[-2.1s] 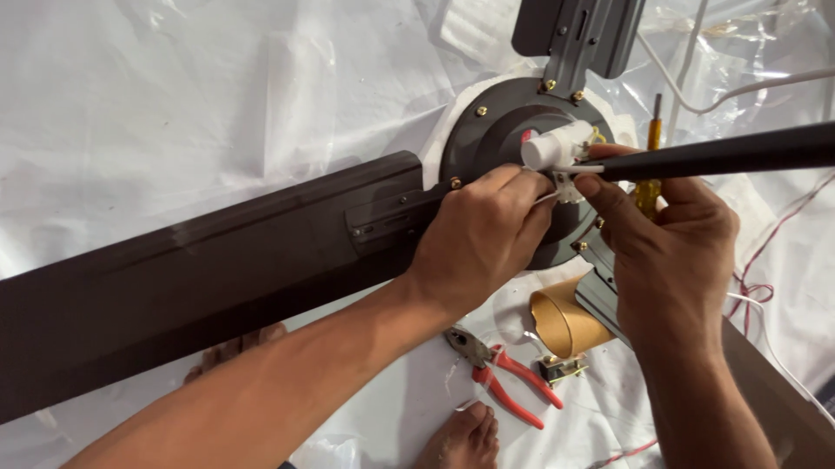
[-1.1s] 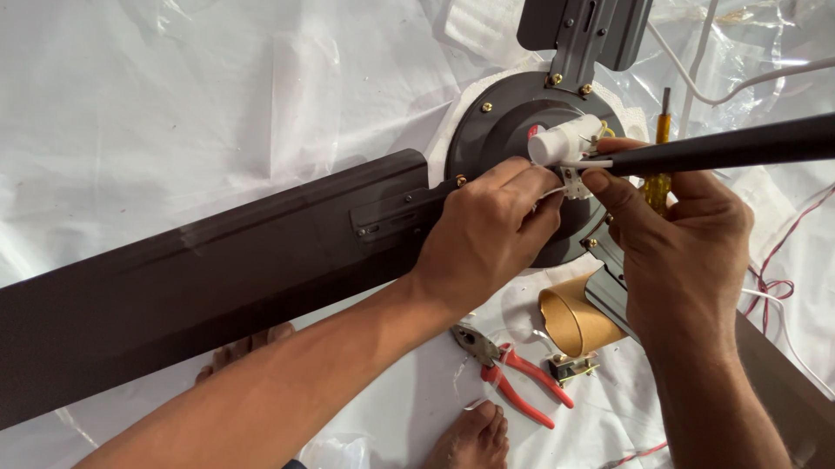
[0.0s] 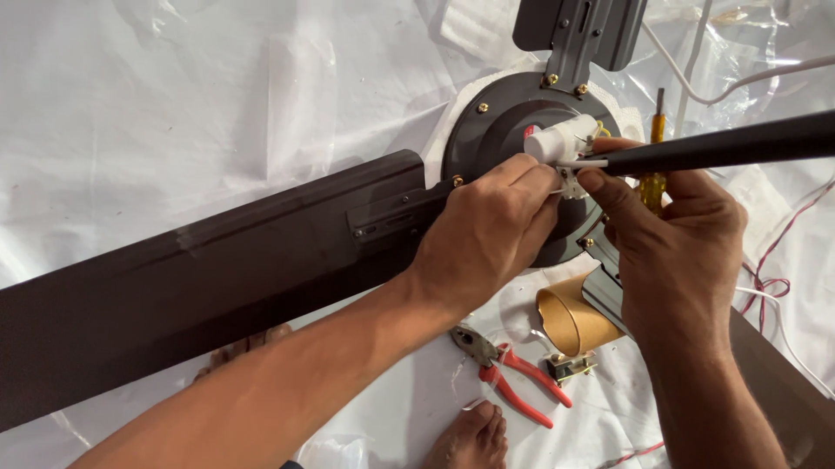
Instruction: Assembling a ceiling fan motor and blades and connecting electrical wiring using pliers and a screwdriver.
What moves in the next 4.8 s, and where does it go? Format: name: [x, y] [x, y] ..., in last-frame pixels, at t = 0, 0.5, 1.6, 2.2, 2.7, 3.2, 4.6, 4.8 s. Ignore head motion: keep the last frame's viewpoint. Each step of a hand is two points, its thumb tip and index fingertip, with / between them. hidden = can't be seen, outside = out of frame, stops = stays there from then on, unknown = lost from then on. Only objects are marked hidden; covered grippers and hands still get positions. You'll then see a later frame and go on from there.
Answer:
yellow screwdriver: [655, 151] [657, 153] [582, 255] stops
right hand: [587, 173]/[601, 145] [588, 174]/[601, 146] [587, 275]/[585, 250] [590, 272]/[583, 250] [592, 273]/[584, 249] [595, 271]/[592, 247] [595, 253]/[566, 255] [594, 257]/[575, 250]

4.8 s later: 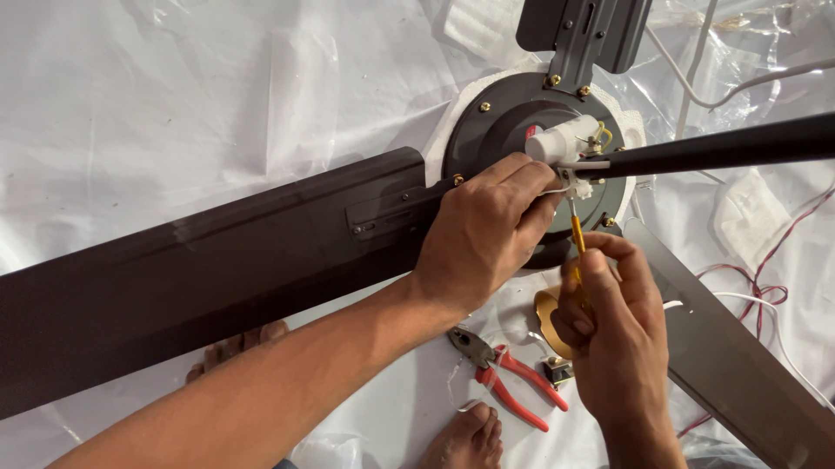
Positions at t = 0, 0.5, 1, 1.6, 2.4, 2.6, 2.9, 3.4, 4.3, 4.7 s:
yellow screwdriver: [582, 254] [583, 252] [582, 255] [586, 248] [580, 247] [583, 249] [581, 239] [580, 240] [577, 248] [575, 238]
right hand: [593, 260]/[575, 253] [579, 259]/[558, 253] [603, 252]/[567, 251] [586, 255]/[576, 244] [581, 255]/[578, 244] [606, 251]/[566, 246] [590, 249]/[576, 231] [573, 252]/[579, 227] [596, 249]/[561, 232] [578, 252]/[575, 221]

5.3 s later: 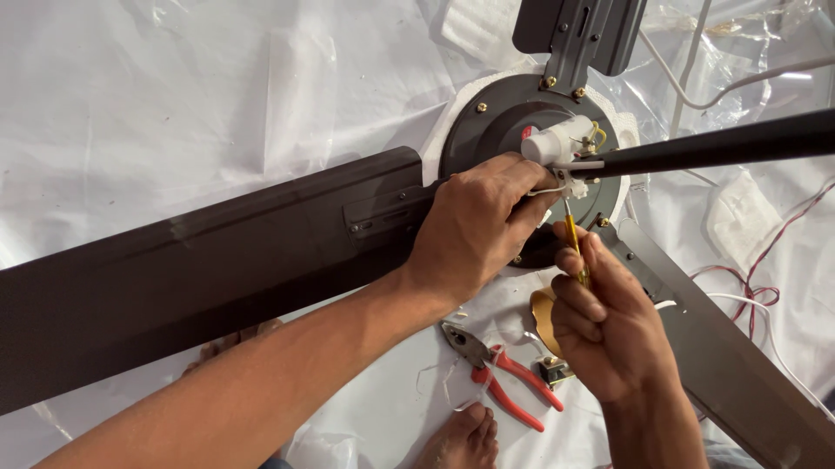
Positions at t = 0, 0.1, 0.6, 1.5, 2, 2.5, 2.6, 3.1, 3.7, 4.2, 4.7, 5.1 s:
yellow screwdriver: [575, 245] [584, 252] [588, 278] [593, 267] [588, 268] [581, 273] [578, 271] [568, 267] [569, 265] [571, 262] [571, 258] [570, 269]
white electrical wire: [545, 190] [551, 192] [561, 202] [571, 189] [568, 184] [565, 183] [565, 181] [573, 174] [576, 164] [573, 166] stops
left hand: [554, 196]/[542, 187] [560, 199]/[549, 186] [574, 219]/[559, 197] [565, 198]/[567, 182] [564, 194]/[561, 180] [559, 194]/[557, 181] [564, 195]/[560, 178] [575, 186]/[566, 178] [569, 169]/[567, 165] stops
right hand: [600, 243]/[563, 229] [602, 244]/[566, 229] [600, 269]/[581, 240] [607, 259]/[587, 230] [595, 258]/[582, 228] [589, 257]/[575, 227] [582, 259]/[574, 227] [577, 254]/[566, 223] [577, 254]/[566, 223] [591, 249]/[564, 223] [597, 249]/[561, 221] [594, 255]/[564, 219]

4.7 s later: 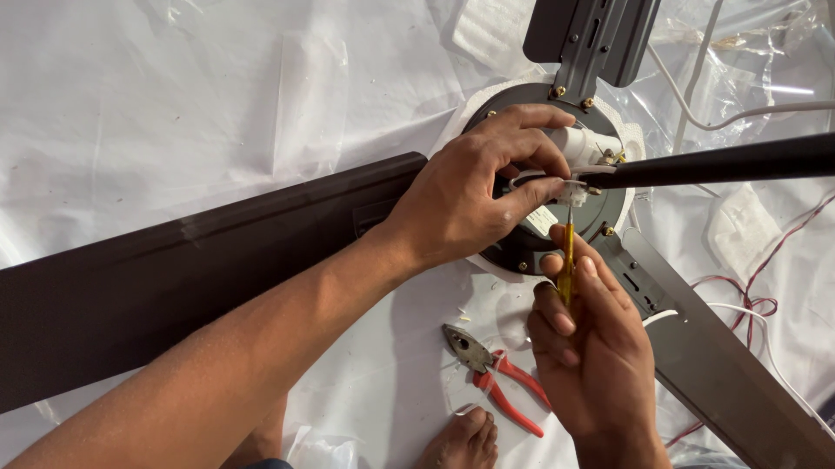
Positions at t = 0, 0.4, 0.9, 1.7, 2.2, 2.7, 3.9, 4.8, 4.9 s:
left hand: [562, 189]/[559, 182] [563, 191]/[561, 183] [563, 192]/[561, 183] [561, 198]/[552, 192] [558, 198]/[549, 194] [559, 200]/[550, 194] [557, 197]/[549, 190] [555, 196]/[540, 188] [557, 193]/[550, 183]
right hand: [592, 264]/[557, 235] [589, 269]/[560, 233] [585, 266]/[562, 223] [566, 262]/[570, 227] [571, 265]/[572, 224] [563, 267]/[571, 224] [555, 261]/[581, 221] [547, 261]/[574, 220] [547, 262]/[574, 220]

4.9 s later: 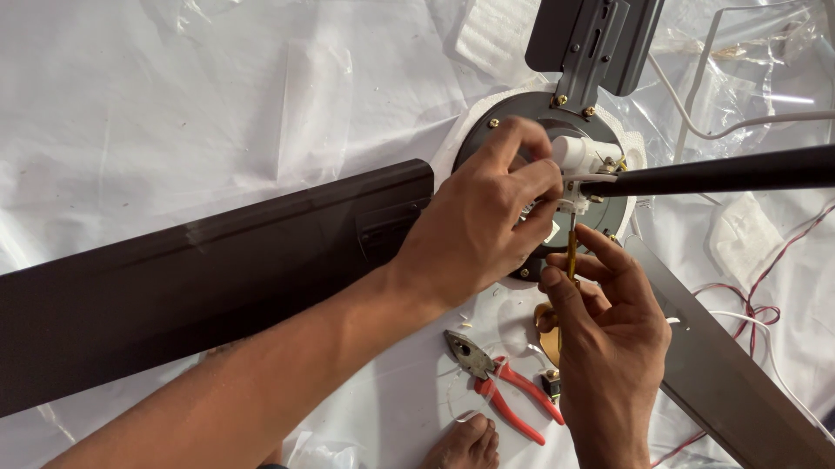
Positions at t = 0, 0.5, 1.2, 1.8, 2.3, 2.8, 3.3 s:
yellow screwdriver: [570, 274] [572, 274] [570, 271] [629, 280] [687, 185] stops
left hand: [558, 206]/[551, 196] [563, 209]/[552, 200] [567, 205]/[555, 201] [569, 214]/[567, 201] [550, 213]/[548, 208] [555, 216]/[556, 207] [562, 216]/[558, 202]
right hand: [548, 274]/[575, 232] [550, 273]/[576, 233] [548, 272]/[574, 232] [600, 269]/[610, 244] [611, 184]/[630, 162] stops

